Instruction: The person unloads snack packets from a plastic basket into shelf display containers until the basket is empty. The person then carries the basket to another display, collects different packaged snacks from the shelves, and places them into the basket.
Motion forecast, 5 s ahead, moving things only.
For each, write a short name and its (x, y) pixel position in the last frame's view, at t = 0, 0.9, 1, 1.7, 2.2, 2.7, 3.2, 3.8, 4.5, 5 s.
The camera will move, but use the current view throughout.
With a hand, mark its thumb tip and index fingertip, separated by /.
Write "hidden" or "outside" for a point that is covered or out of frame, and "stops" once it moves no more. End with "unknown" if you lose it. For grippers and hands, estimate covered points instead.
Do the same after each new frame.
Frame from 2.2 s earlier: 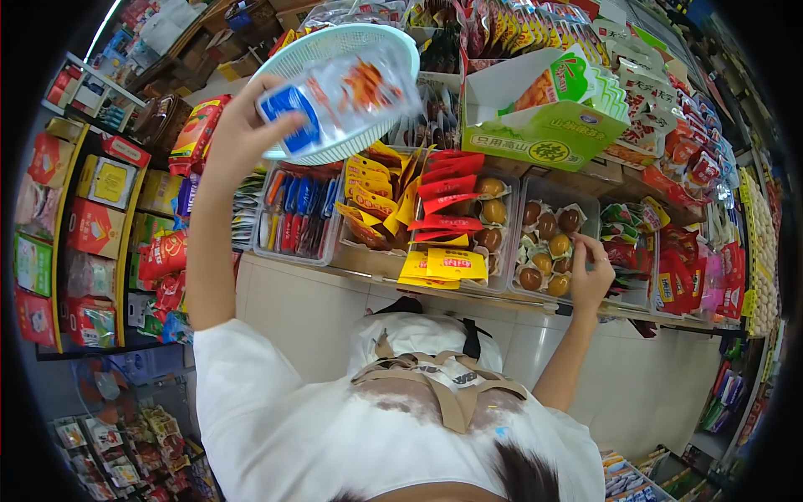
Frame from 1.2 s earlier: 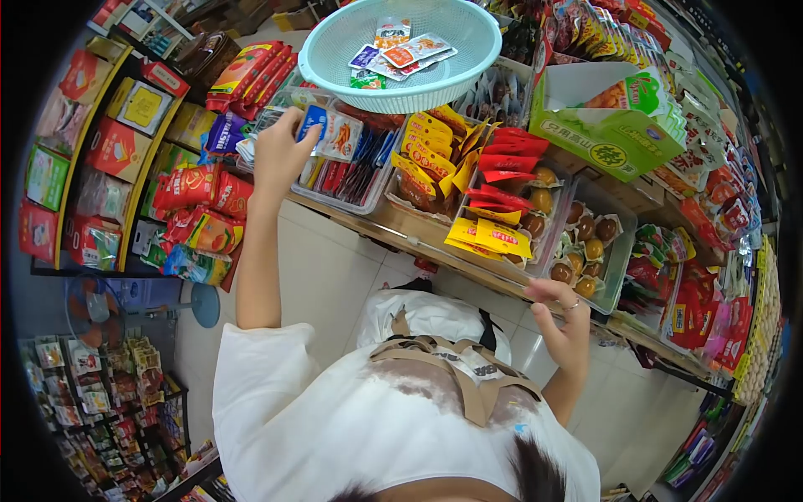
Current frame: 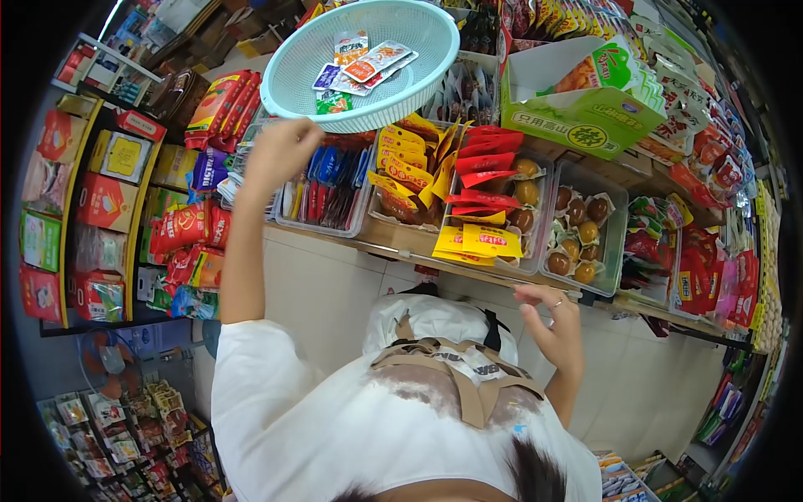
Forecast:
purple and white snack packet: (336, 79) (339, 67) (323, 51) (246, 185) (240, 181) (248, 195) (275, 192) (282, 194) (289, 196) (289, 196)
left hand: (317, 132)/(313, 132) (333, 65)/(320, 64) (316, 51)/(310, 49) (237, 187)/(227, 182) (231, 187)/(220, 184) (239, 198)/(231, 188) (277, 195)/(267, 192) (286, 189)/(280, 190) (350, 62)/(338, 59) (385, 77)/(364, 65)
right hand: (524, 309)/(521, 289) (537, 321)/(539, 301) (535, 315)/(535, 296) (503, 298)/(498, 278) (503, 304)/(498, 284) (486, 303)/(481, 282) (484, 304)/(479, 284) (493, 302)/(489, 282) (509, 311)/(508, 291) (514, 318)/(516, 298)

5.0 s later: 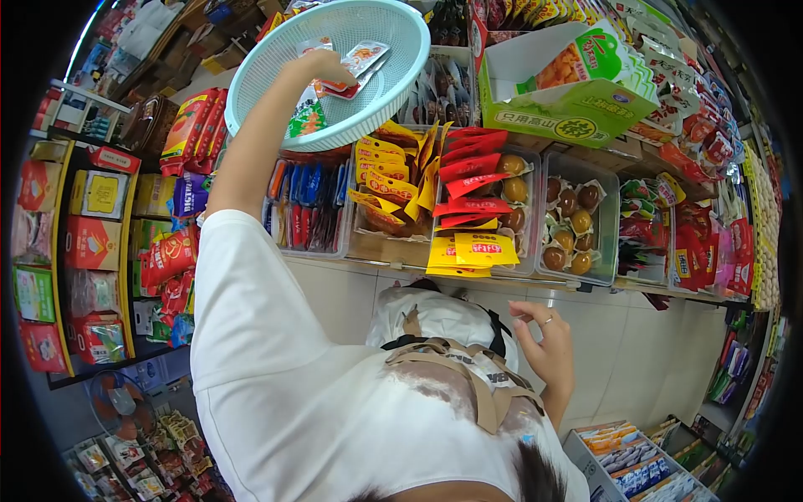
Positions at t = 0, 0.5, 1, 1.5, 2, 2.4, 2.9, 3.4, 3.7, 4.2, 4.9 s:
orange and white snack packet: (358, 60) (325, 48) (219, 216) (223, 206) (271, 179) (309, 162) (313, 160) (308, 156) (327, 157) (333, 155) hidden
left hand: (353, 84)/(329, 73) (312, 54)/(308, 52) (207, 186)/(209, 166) (220, 229)/(210, 193) (262, 184)/(264, 174) (301, 164)/(304, 155) (305, 160)/(308, 148) (294, 158)/(297, 150) (318, 158)/(320, 154) (321, 160)/(323, 157) (281, 76)/(285, 69)
right hand: (516, 325)/(516, 305) (510, 320)/(507, 300) (479, 314)/(472, 295) (468, 317)/(458, 300) (480, 323)/(472, 307) stops

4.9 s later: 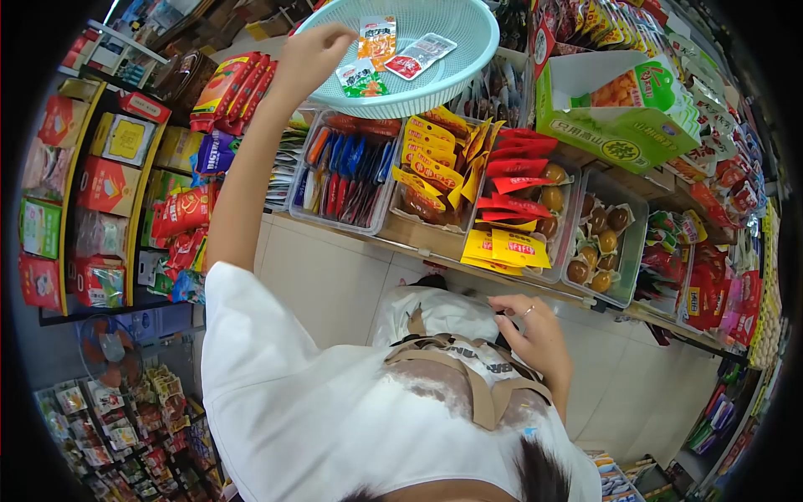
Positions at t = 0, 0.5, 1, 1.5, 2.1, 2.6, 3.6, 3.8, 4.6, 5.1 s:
red and white snack packet: (419, 56) (428, 54) (364, 31) (279, 158) (284, 183) (312, 195) hidden hidden hidden hidden
left hand: (348, 41)/(352, 35) (415, 77)/(417, 53) (372, 10)/outside (272, 172)/(272, 150) (268, 180)/(264, 173) (310, 182)/(309, 156) (342, 190)/(333, 191) (334, 201)/(325, 199) (269, 180)/(274, 175) (270, 179)/(277, 173)
right hand: (500, 321)/(496, 302) (498, 322)/(498, 303) (465, 303)/(462, 285) (389, 268)/(383, 254) (386, 237)/(389, 231) (389, 234)/(395, 232) (390, 231)/(397, 231) (391, 231)/(398, 231) (396, 234)/(401, 224) (391, 238)/(395, 226)

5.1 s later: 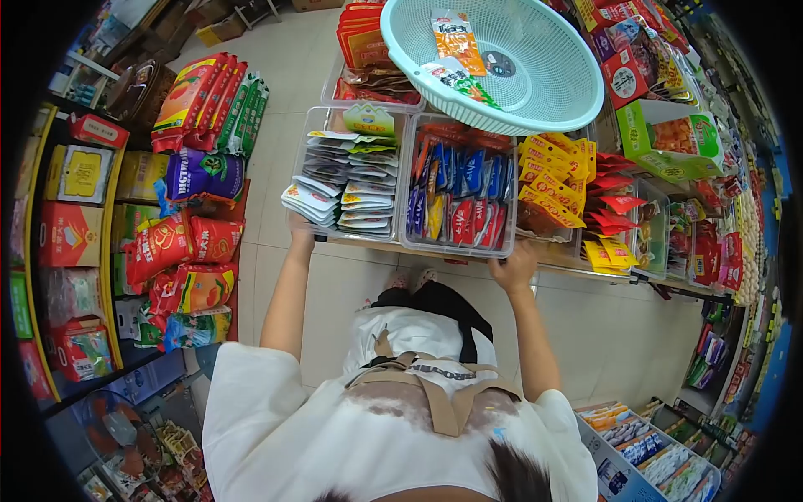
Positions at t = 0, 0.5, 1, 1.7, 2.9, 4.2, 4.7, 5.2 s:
green konjac snack packet: (459, 83) (459, 83) (459, 80) (518, 33) (308, 235) (308, 231) (307, 227) (317, 221)
left hand: (302, 197)/(305, 189) (299, 203)/(300, 193) (288, 204)/(295, 196) (287, 202)/(290, 192) (301, 199)/(308, 202) stops
right hand: (491, 252)/(495, 240) (550, 222)/(545, 212) (462, 89)/(487, 81) (515, 21)/(505, 7) (314, 242)/(311, 231) (297, 244)/(298, 233) (300, 237)/(298, 227) (317, 235)/(316, 228)

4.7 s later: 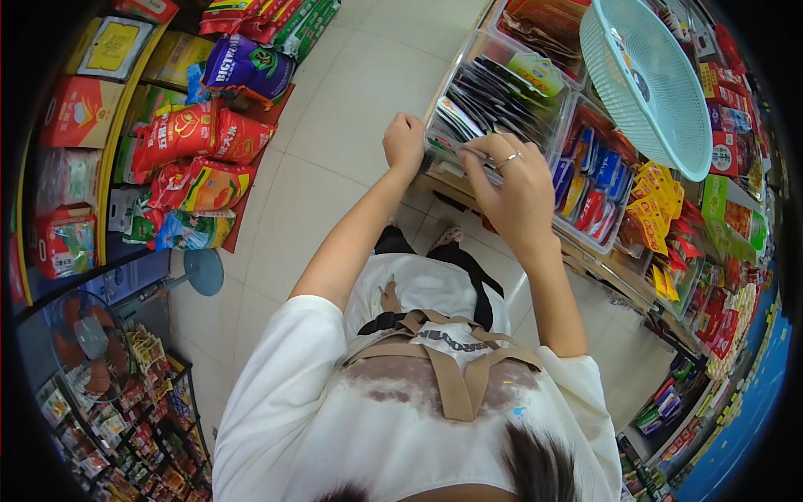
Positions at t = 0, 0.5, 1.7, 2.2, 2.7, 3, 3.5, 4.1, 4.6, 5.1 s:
orange konjac snack packet: (622, 53) (622, 53) (665, 62) (703, 259) (624, 259) (632, 275) (612, 207) (556, 185) (515, 187) (510, 186)
left hand: (411, 119)/(412, 126) (412, 118)/(411, 125) (413, 117)/(413, 125) (391, 106)/(396, 107) (501, 170)/(541, 145) (501, 167)/(542, 150) (506, 159)/(518, 169) (508, 139)/(515, 147) (509, 152)/(513, 162) (508, 161)/(523, 172)
right hand: (469, 161)/(474, 149) (469, 166)/(471, 157) (671, 63)/(662, 63) (682, 285)/(688, 224) (616, 277)/(610, 249) (621, 290)/(620, 263) (601, 220)/(597, 199) (551, 193)/(554, 173) (519, 201)/(522, 193) (520, 199)/(519, 193)

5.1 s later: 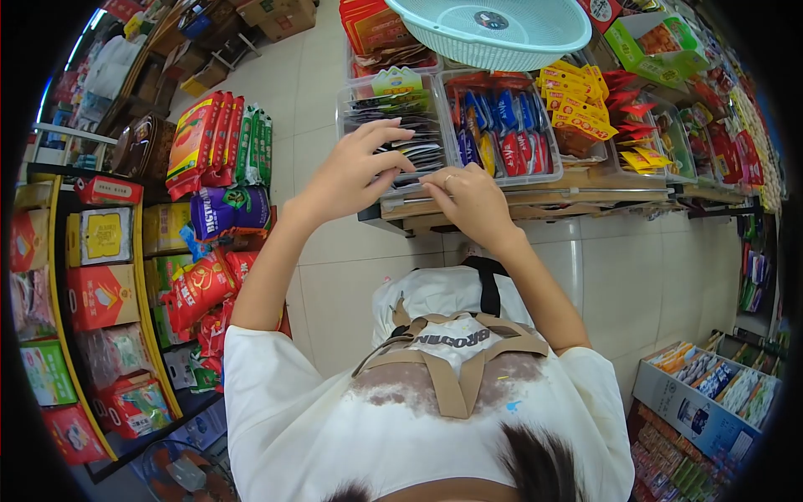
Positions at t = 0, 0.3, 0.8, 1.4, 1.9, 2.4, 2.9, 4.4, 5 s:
light blue plastic basket: (488, 23) (488, 23) (488, 23) (488, 23) (488, 23) (488, 23) (488, 23) (641, 251) (562, 283)
left hand: (391, 170)/(406, 169) (382, 182)/(392, 179) (386, 182)/(398, 174) (392, 195)/(397, 188) (397, 196)/(396, 189) (405, 188)/(401, 184) (381, 221)/(392, 198) (333, 199)/(340, 187) (355, 217)/(365, 202)
right hand: (428, 190)/(429, 185) (428, 183)/(428, 180) (438, 184)/(430, 178) (431, 186)/(424, 181) (449, 189)/(438, 174) (482, 189)/(471, 178) (563, 73)/(546, 77) (658, 343)/(649, 319) (604, 377)/(604, 348)

